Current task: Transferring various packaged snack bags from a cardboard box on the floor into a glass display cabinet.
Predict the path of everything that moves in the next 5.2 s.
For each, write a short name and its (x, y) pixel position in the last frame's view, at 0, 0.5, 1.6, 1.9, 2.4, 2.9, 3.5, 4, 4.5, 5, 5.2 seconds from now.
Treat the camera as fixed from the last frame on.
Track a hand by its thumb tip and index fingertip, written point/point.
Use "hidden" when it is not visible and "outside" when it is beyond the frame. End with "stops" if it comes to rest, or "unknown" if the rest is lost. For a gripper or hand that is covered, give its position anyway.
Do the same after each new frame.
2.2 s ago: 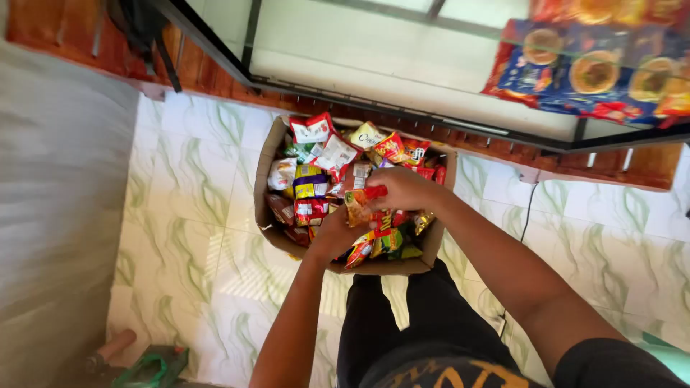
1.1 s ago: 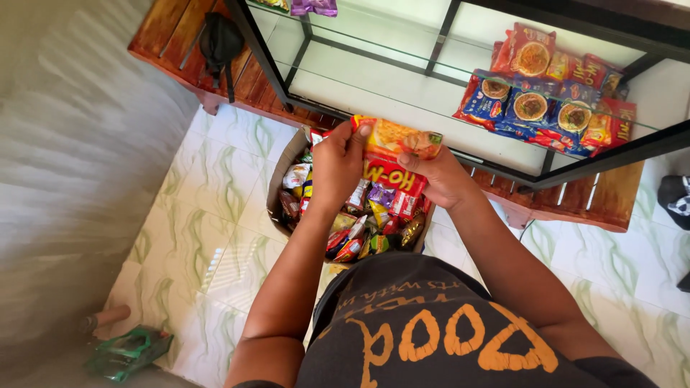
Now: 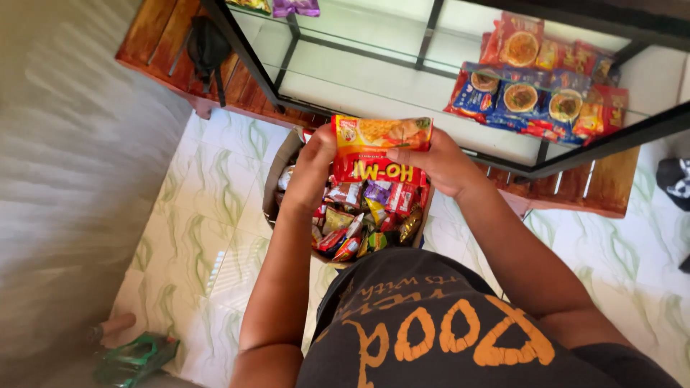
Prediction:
red and yellow Ho-Mi noodle packet: (379, 150) (380, 156) (396, 165) (390, 170) (406, 176) (430, 174) (422, 152) (489, 131) (557, 96) stops
left hand: (323, 128)/(345, 127) (346, 129)/(349, 128) (394, 162)/(383, 139) (368, 131)/(372, 140) (387, 138)/(395, 145) (428, 164)/(426, 175) (409, 160)/(403, 146) (469, 144)/(474, 129) (541, 96)/(539, 86) (546, 90)/(543, 86) (548, 90)/(546, 91)
right hand: (396, 152)/(390, 134) (413, 147)/(402, 143) (416, 137)/(413, 137) (408, 148)/(405, 146) (431, 152)/(428, 149) (454, 154)/(456, 151) (437, 166)/(435, 153) (505, 142)/(507, 140) (572, 99)/(584, 95) (560, 102)/(575, 98) (563, 103)/(574, 89)

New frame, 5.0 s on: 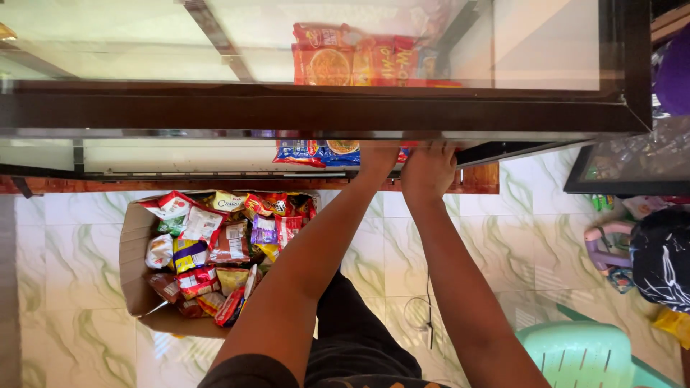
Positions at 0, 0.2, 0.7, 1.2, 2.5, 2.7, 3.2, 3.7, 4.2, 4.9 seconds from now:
red Oishi prawn crackers bag: (202, 225) (202, 225) (202, 225) (202, 225) (202, 225) (222, 239) (187, 280) (157, 315) (159, 335) (170, 337)
left hand: (401, 128)/(397, 122) (401, 130)/(401, 130) (393, 129)/(396, 127) (380, 139)/(389, 126) (216, 256)/(190, 239) (228, 256)/(202, 232) (183, 298)/(168, 274) (83, 351)/(104, 329) outside/(76, 381) outside/(88, 372)
right hand: (414, 151)/(428, 142) (417, 154)/(422, 136) (421, 151)/(422, 122) (421, 146)/(416, 121) (234, 234)/(213, 223) (229, 257)/(213, 221) (174, 275)/(168, 246) (123, 350)/(122, 325) (115, 367)/(123, 351) (133, 338)/(136, 340)

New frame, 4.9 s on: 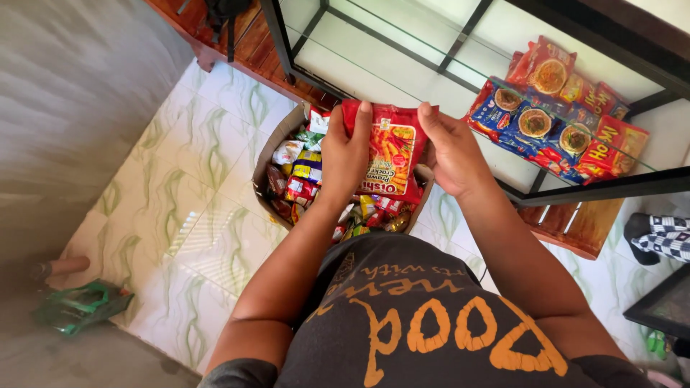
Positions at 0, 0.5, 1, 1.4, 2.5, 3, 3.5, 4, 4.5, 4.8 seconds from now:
red Oishi prawn crackers bag: (386, 151) (411, 111) (393, 141) (376, 171) (375, 151) (379, 158) (379, 155) (383, 129) (414, 46) outside
left hand: (365, 106)/(366, 116) (384, 133)/(375, 125) (396, 132)/(384, 116) (390, 123)/(381, 132) (348, 114)/(352, 129) (355, 116)/(355, 132) (353, 108)/(355, 132) (355, 87)/(356, 98) (399, 64)/(383, 57) outside
right hand: (433, 103)/(409, 117) (467, 92)/(449, 89) (391, 160)/(407, 104) (382, 167)/(381, 146) (419, 122)/(414, 124) (405, 129)/(401, 130) (405, 131)/(403, 131) (388, 135)/(389, 127) (429, 71)/(435, 62) (455, 18)/(466, 6)

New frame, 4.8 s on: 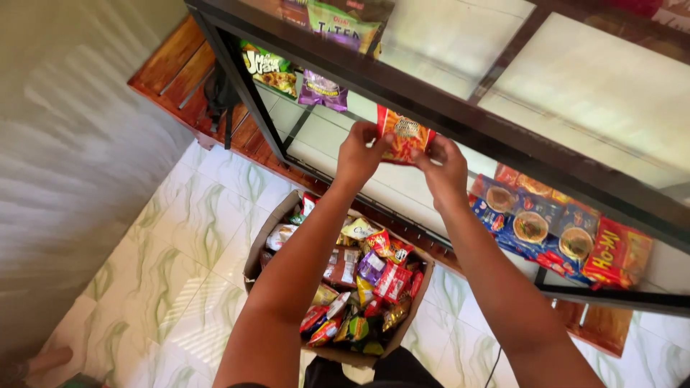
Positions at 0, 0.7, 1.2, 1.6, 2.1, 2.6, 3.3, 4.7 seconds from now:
red Oishi prawn crackers bag: (405, 134) (416, 30) (410, 19) (399, 30) hidden hidden hidden hidden
brown Mang Juan chicharron bag: (343, 266) (343, 266) (343, 266) (343, 266) (343, 266) (343, 266) (336, 264) (356, 292)
left hand: (392, 135)/(373, 129) (410, 57)/(407, 33) (417, 73)/(407, 44) (408, 94)/(396, 65) (310, 216)/(309, 210) (321, 284)/(313, 275) (318, 260)/(310, 253) (314, 258)/(326, 261)
right hand: (414, 152)/(424, 138) (419, 64)/(417, 53) (409, 67)/(409, 50) (411, 90)/(426, 67) (360, 202)/(355, 186) (344, 268)/(347, 255) (343, 264)/(348, 259) (374, 269)/(379, 267)

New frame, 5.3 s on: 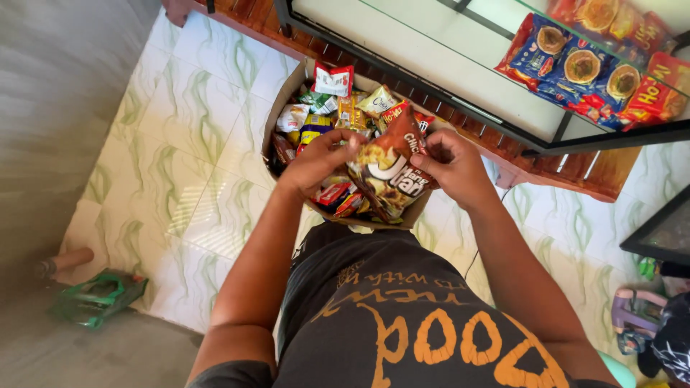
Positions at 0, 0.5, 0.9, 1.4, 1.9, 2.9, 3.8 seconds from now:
brown Mang Juan chicharron bag: (392, 164) (393, 167) (391, 154) (384, 152) (378, 143) (410, 147) (410, 114)
left hand: (357, 136)/(359, 139) (397, 180)/(388, 150) (393, 158)/(376, 129) (376, 141)/(371, 130) (371, 142)/(363, 129) (382, 170)/(374, 154) (390, 112)/(377, 101)
right hand: (414, 158)/(426, 152) (407, 156)/(411, 149) (416, 140)/(419, 129) (417, 136)/(419, 125) (401, 150)/(402, 125) (423, 151)/(420, 138) (429, 127)/(428, 112)

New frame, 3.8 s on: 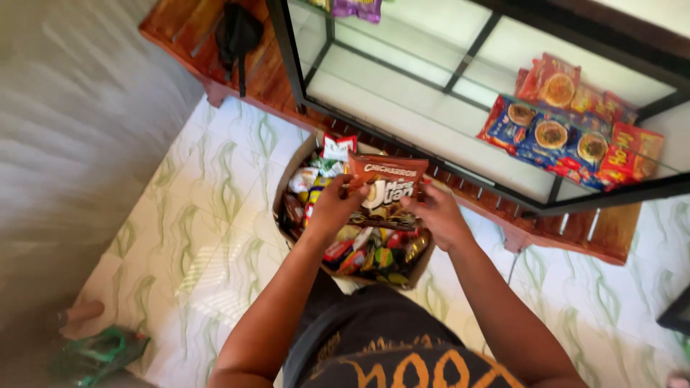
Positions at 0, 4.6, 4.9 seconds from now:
left hand: (365, 188)/(357, 177) (331, 82)/(320, 64) (326, 175)/(323, 164)
right hand: (403, 200)/(405, 187) (357, 82)/(372, 70) (349, 165)/(350, 152)

